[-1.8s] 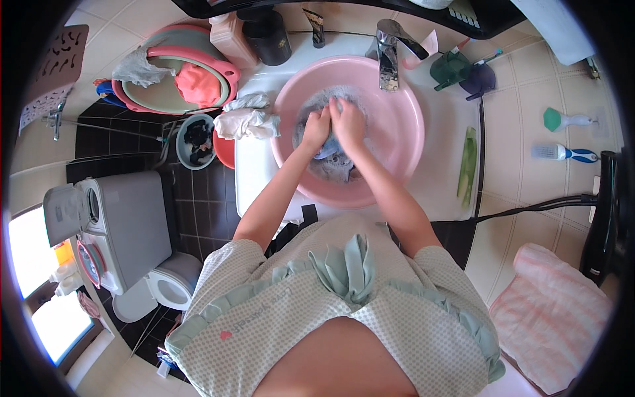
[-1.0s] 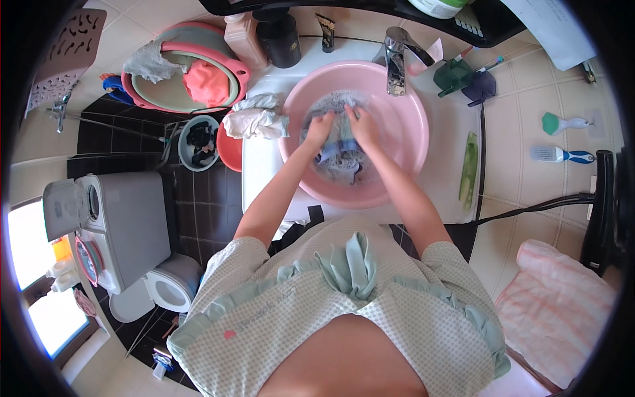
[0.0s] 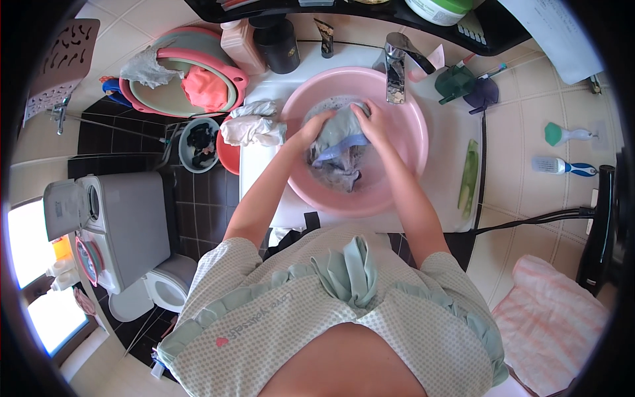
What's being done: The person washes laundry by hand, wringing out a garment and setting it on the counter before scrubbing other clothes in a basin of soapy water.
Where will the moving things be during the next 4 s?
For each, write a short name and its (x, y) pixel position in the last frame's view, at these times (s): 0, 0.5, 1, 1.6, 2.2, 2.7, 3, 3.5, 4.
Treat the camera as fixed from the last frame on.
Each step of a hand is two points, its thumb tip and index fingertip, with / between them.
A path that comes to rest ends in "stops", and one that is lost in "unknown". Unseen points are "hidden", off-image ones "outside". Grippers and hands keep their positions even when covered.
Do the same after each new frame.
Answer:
grey garment with blue waistband: (339, 137) (337, 147) (326, 148) (339, 137) (333, 141) (336, 152) (332, 150) (322, 151) (331, 140)
left hand: (337, 116)/(341, 123) (339, 108)/(338, 119) (323, 103)/(331, 112) (326, 114)/(331, 123) (323, 132)/(315, 130) (338, 113)/(339, 121) (331, 108)/(336, 117) (320, 104)/(326, 115) (329, 109)/(336, 113)
right hand: (351, 106)/(356, 106) (345, 100)/(345, 104) (327, 107)/(331, 113) (347, 105)/(351, 112) (338, 123)/(348, 115) (340, 101)/(343, 104) (340, 104)/(340, 110) (324, 115)/(325, 117) (338, 101)/(340, 104)

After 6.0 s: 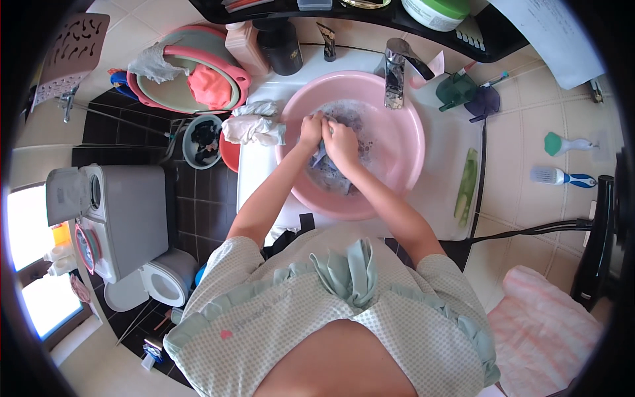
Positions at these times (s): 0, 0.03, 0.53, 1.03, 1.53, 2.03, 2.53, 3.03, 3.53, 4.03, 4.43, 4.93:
grey garment with blue waistband: (323, 155) (327, 153) (343, 144) (344, 138) (342, 145) (347, 142) (340, 144) (337, 149) (333, 159) (330, 152) (326, 154) (342, 141)
left hand: (326, 111)/(332, 120) (324, 111)/(331, 119) (339, 118)/(345, 124) (332, 134)/(327, 114) (334, 140)/(330, 124) (334, 136)/(333, 132) (333, 123)/(331, 122) (334, 131)/(328, 130) (332, 117)/(337, 129) (325, 108)/(334, 116) (320, 103)/(327, 111) (340, 115)/(345, 121)
right hand: (334, 116)/(335, 125) (330, 118)/(333, 127) (348, 102)/(350, 108) (356, 127)/(359, 113) (350, 131)/(350, 120) (351, 124)/(353, 124) (349, 132)/(358, 128) (343, 132)/(354, 130) (336, 114)/(332, 123) (334, 99)/(332, 114) (322, 110)/(325, 123) (346, 102)/(347, 112)

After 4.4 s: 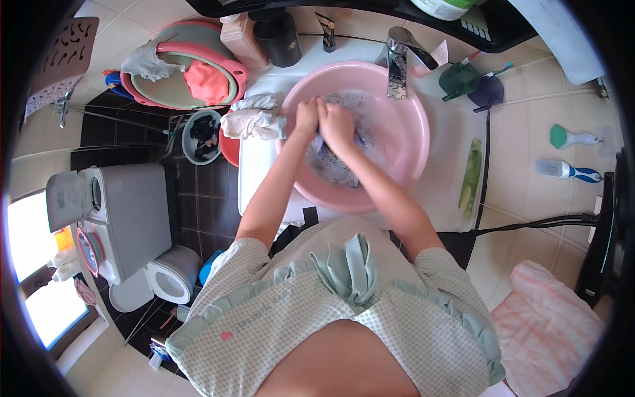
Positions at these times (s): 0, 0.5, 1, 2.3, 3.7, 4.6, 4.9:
grey garment with blue waistband: (325, 147) (341, 132) (339, 138) (341, 136) (341, 142) stops
left hand: (316, 94)/(324, 103) (338, 106)/(343, 111) (329, 125)/(322, 124) (329, 109)/(329, 111) (324, 126)/(334, 122) (328, 125)/(319, 118) (326, 120)/(320, 116)
right hand: (319, 102)/(322, 114) (343, 92)/(345, 103) (342, 123)/(354, 123) (353, 107)/(353, 116) (349, 122)/(350, 127) (352, 120)/(362, 117) (353, 118)/(362, 114)

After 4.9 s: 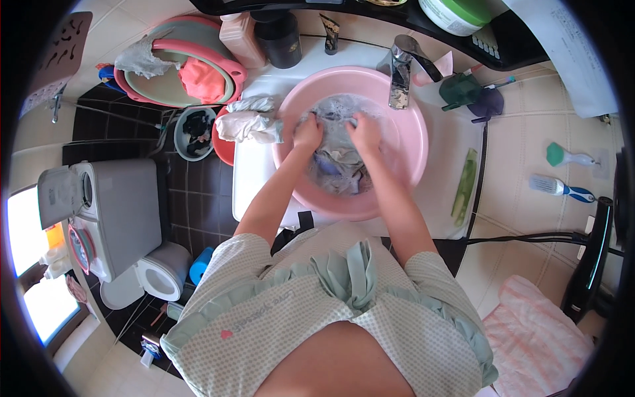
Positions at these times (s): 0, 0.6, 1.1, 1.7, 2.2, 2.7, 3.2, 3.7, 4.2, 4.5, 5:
grey garment with blue waistband: (336, 146) (326, 157) (340, 142) (340, 139) (336, 136) (336, 145) (332, 144) (333, 152) (328, 156) (336, 144) (334, 141)
left hand: (319, 124)/(313, 120) (321, 111)/(332, 116) (335, 115)/(344, 118) (326, 136)/(330, 125) (312, 109)/(315, 107) (327, 126)/(311, 117) (325, 117)/(323, 121) (329, 106)/(337, 118) (329, 109)/(341, 112) (327, 115)/(328, 117) (325, 128)/(328, 125)
right hand: (347, 123)/(356, 119) (326, 115)/(323, 122) (354, 106)/(351, 112) (355, 134)/(355, 128) (353, 111)/(354, 111) (344, 126)/(351, 125) (337, 117)/(344, 122) (336, 103)/(334, 113) (329, 110)/(331, 119) (346, 110)/(355, 121) (345, 132)/(347, 128)

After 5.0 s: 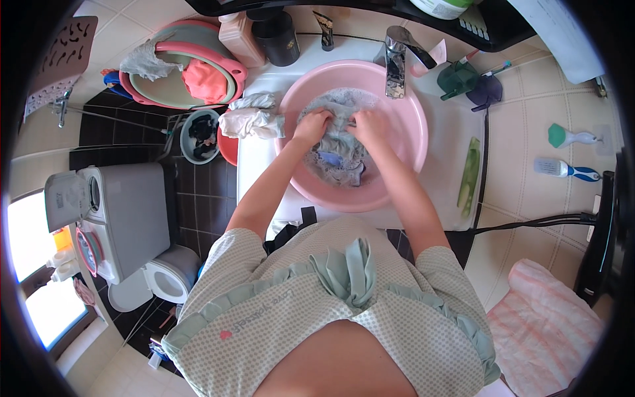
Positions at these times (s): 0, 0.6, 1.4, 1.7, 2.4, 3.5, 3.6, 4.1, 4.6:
grey garment with blue waistband: (338, 136) (337, 137) (341, 138) (340, 141) (332, 146) (330, 148) (339, 145) (336, 135) (337, 144)
left hand: (329, 123)/(332, 121) (323, 121)/(323, 119) (333, 122)/(323, 121) (332, 124)/(321, 124) (327, 103)/(333, 113) (325, 103)/(333, 112) (336, 108)/(336, 118) (324, 113)/(328, 120) (327, 128)/(319, 129)
right hand: (349, 126)/(351, 122) (350, 118)/(354, 118) (344, 123)/(355, 123) (344, 125)/(356, 122) (335, 108)/(335, 107) (332, 110)/(332, 114) (341, 102)/(339, 107) (341, 107)/(347, 114) (338, 124)/(350, 120)

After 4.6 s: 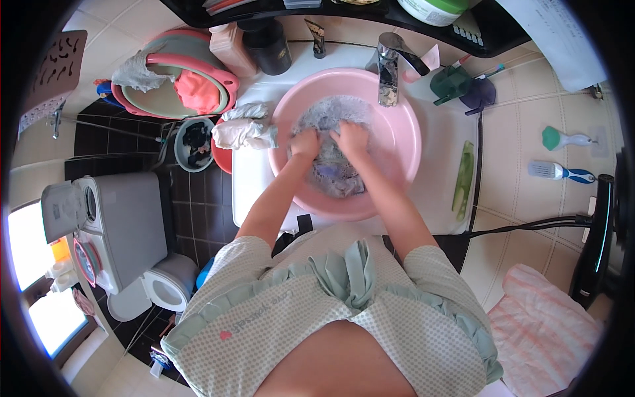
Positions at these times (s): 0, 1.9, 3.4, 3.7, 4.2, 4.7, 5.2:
left hand: (320, 135)/(312, 136) (317, 159)/(317, 149) (330, 143)/(325, 138) (327, 121)/(320, 117) (319, 137)/(318, 108) (307, 131)/(307, 127) (306, 125)/(309, 119)
right hand: (331, 131)/(342, 126) (359, 141)/(357, 132) (344, 141)/(348, 142) (356, 121)/(352, 115) (350, 141)/(361, 100) (356, 130)/(359, 129) (355, 128)/(349, 126)

